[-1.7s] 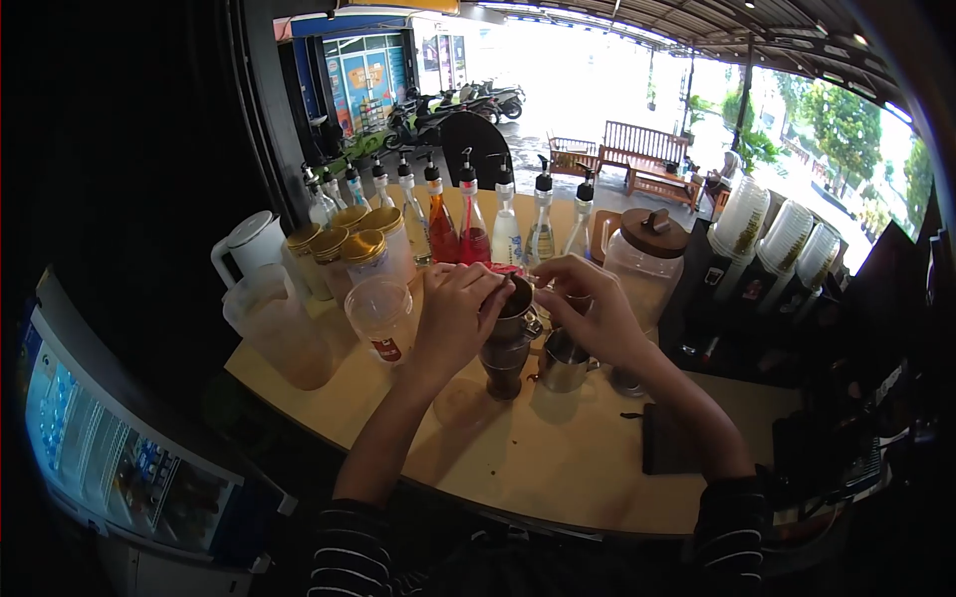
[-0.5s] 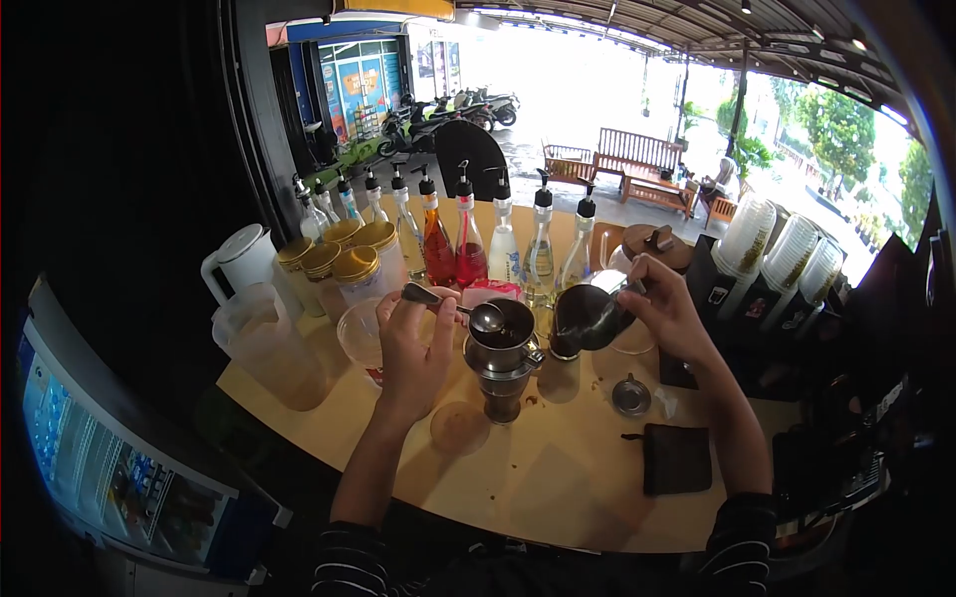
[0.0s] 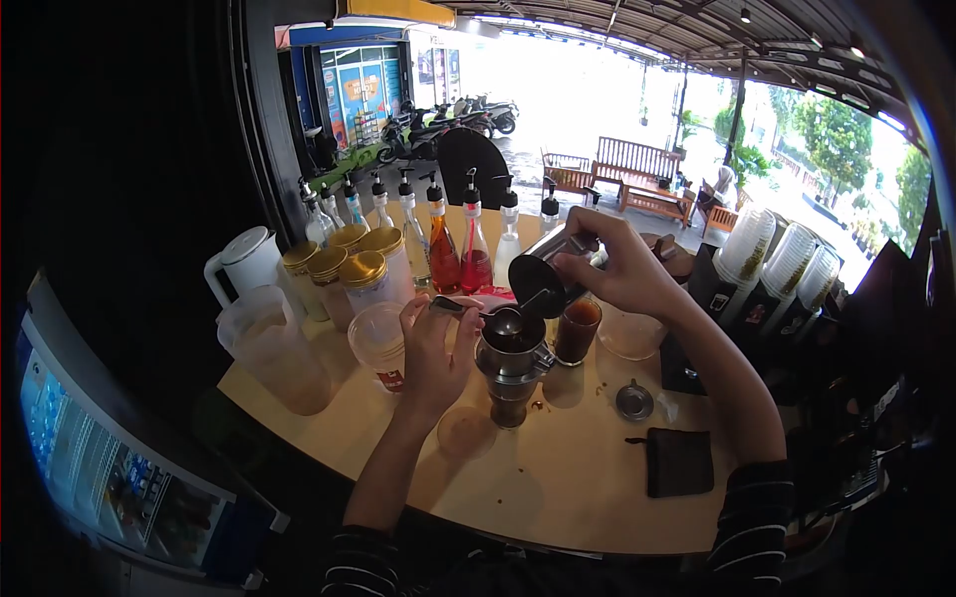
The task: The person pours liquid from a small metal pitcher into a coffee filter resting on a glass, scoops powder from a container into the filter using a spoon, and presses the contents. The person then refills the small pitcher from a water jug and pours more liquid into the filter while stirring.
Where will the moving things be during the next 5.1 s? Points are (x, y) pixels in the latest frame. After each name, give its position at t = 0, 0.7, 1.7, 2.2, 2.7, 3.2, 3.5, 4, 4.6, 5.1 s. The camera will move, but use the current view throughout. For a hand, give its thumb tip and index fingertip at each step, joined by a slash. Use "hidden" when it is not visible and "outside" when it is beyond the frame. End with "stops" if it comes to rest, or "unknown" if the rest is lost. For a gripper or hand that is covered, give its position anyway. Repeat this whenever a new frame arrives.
small steel pitcher: (553, 272) (536, 268) (549, 276) (595, 307) (625, 352) (498, 454) (365, 440) (329, 424) (321, 418) (349, 426)
metal spoon with dark handle: (476, 313) (476, 313) (478, 315) (496, 337) (499, 353) hidden hidden hidden hidden hidden
left hand: (475, 314)/(478, 305) (474, 315)/(476, 305) (472, 317)/(475, 309) (484, 346)/(494, 335) (487, 374)/(500, 337) (349, 429)/(333, 400) (231, 374)/(233, 355) (221, 308)/(244, 302) (218, 314)/(241, 306) (240, 321)/(261, 312)
right hand: (559, 260)/(576, 247) (538, 260)/(559, 246) (553, 271)/(571, 255) (615, 272)/(627, 276) (665, 319)/(672, 332) (541, 432)/(543, 440) (391, 424)/(397, 433) (348, 410)/(356, 419) (342, 407)/(349, 417) (371, 419)/(379, 433)

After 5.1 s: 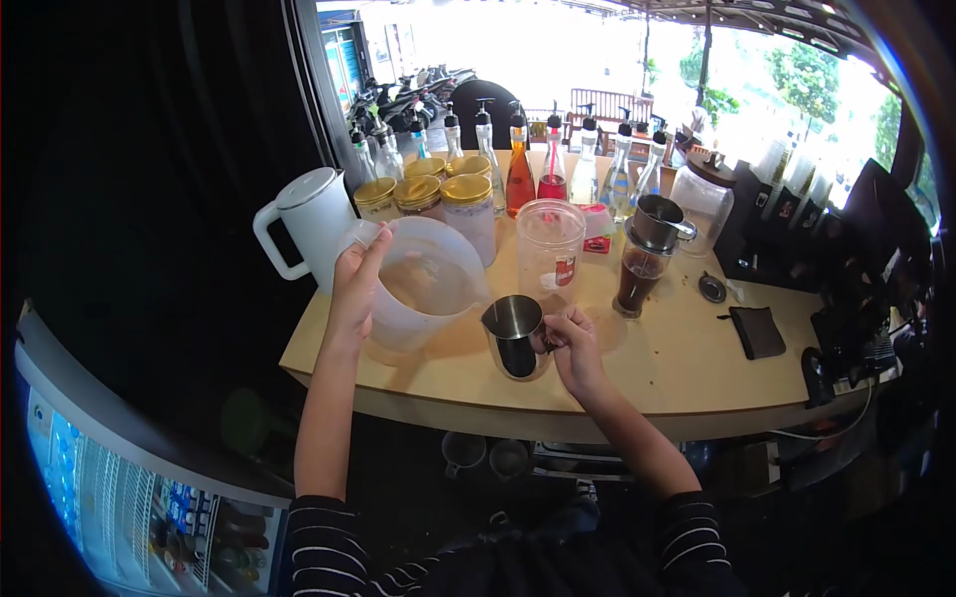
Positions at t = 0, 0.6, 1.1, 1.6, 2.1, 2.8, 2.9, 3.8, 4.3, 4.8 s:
small steel pitcher: (515, 336) (531, 350) (535, 352) (534, 352) (534, 352) (534, 353) (534, 352) (535, 352) (532, 351) (530, 332)
translucent plastic water jug: (421, 288) (435, 289) (443, 290) (442, 291) (443, 291) (445, 292) (446, 292) (445, 292) (439, 294) (423, 287)
left hand: (383, 229)/(394, 224) (403, 234)/(410, 226) (413, 237)/(418, 228) stops
right hand: (549, 316)/(562, 327) (561, 336)/(573, 344) (566, 339)/(574, 346) (567, 342)/(574, 346) (566, 340)/(575, 346) (565, 340)/(575, 346) (565, 339)/(575, 347) (566, 340)/(575, 347) (563, 339)/(573, 345) (567, 310)/(578, 319)

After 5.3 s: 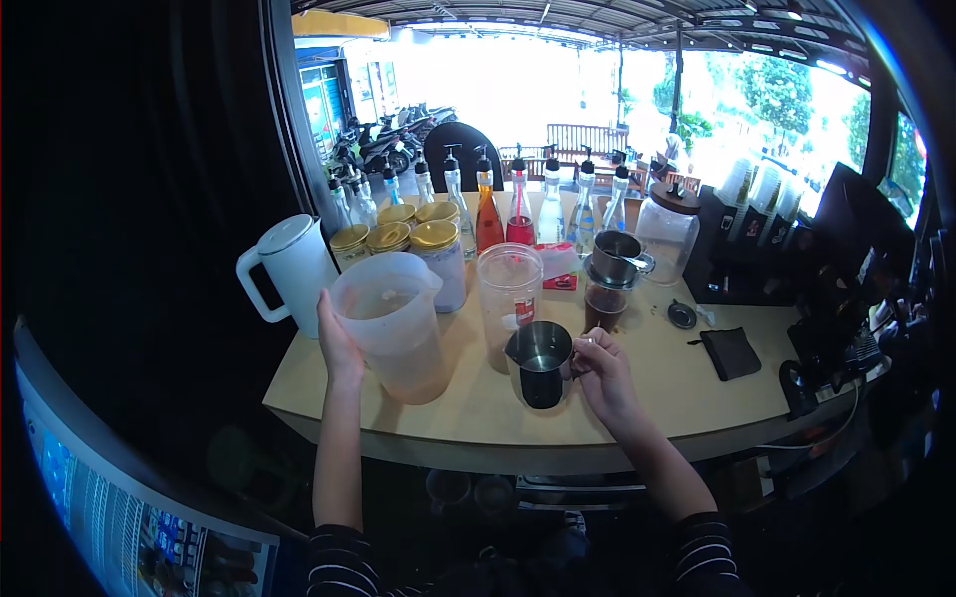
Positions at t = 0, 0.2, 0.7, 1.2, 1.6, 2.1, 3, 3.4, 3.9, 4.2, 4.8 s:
small steel pitcher: (541, 364) (598, 348) (716, 268) (718, 205) (699, 187) (684, 182) (686, 182) (693, 207) (668, 290) (663, 298) (715, 249)
metal spoon with dark handle: hidden hidden hidden (631, 240) (612, 225) (611, 225) (606, 218) (611, 222) (617, 229) (619, 231) (659, 253)
left hand: (326, 291)/(343, 281) (363, 332)/(340, 314) (612, 292)/(600, 256) (627, 251)/(630, 237) (607, 229)/(608, 218) (605, 227)/(606, 218) (600, 220)/(600, 212) (604, 224)/(603, 216) (611, 231)/(614, 220) (613, 235)/(619, 224) (641, 260)/(651, 241)
right hand: (579, 339)/(586, 348) (627, 325)/(635, 333) (718, 262)/(722, 261) (699, 205)/(707, 204) (675, 186)/(683, 185) (658, 184)/(673, 185) (663, 184)/(675, 182) (685, 203)/(695, 204) (671, 285)/(680, 287) (669, 294)/(676, 301) (670, 260)/(662, 222)

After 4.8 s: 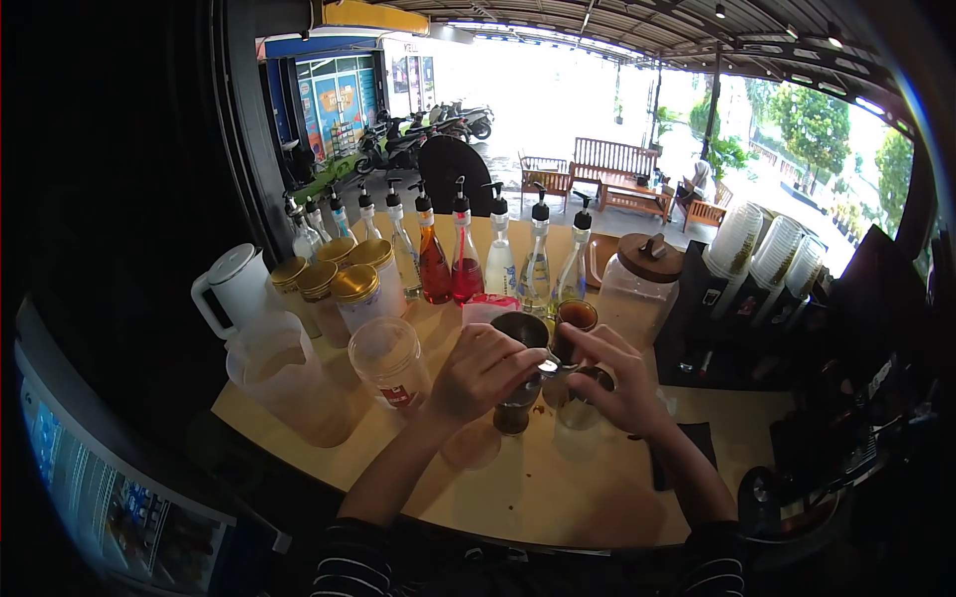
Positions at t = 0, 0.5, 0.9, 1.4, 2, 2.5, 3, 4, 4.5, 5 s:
metal spoon with dark handle: (553, 366) (531, 353) (535, 360) (555, 339) (526, 307) (522, 303) (539, 304) (531, 293) (502, 313) (542, 297)
metal drip coffee filter: (518, 343) (513, 348) (517, 345) (513, 330) (513, 324) (513, 322) (498, 316) (515, 322) (511, 327) (506, 320)
left hand: (528, 369)/(540, 350) (540, 378)/(507, 324) (538, 379)/(511, 317) (527, 370)/(511, 295) (513, 355)/(521, 285) (511, 356)/(511, 276) (518, 354)/(482, 279) (513, 359)/(508, 283) (513, 364)/(504, 288) (519, 359)/(491, 282)
right hand: (570, 374)/(568, 322) (539, 368)/(535, 345) (546, 365)/(537, 350) (556, 341)/(547, 338) (528, 311)/(540, 306) (510, 305)/(512, 305) (538, 284)/(536, 302) (523, 292)/(538, 303) (500, 314)/(500, 295) (540, 296)/(530, 293)

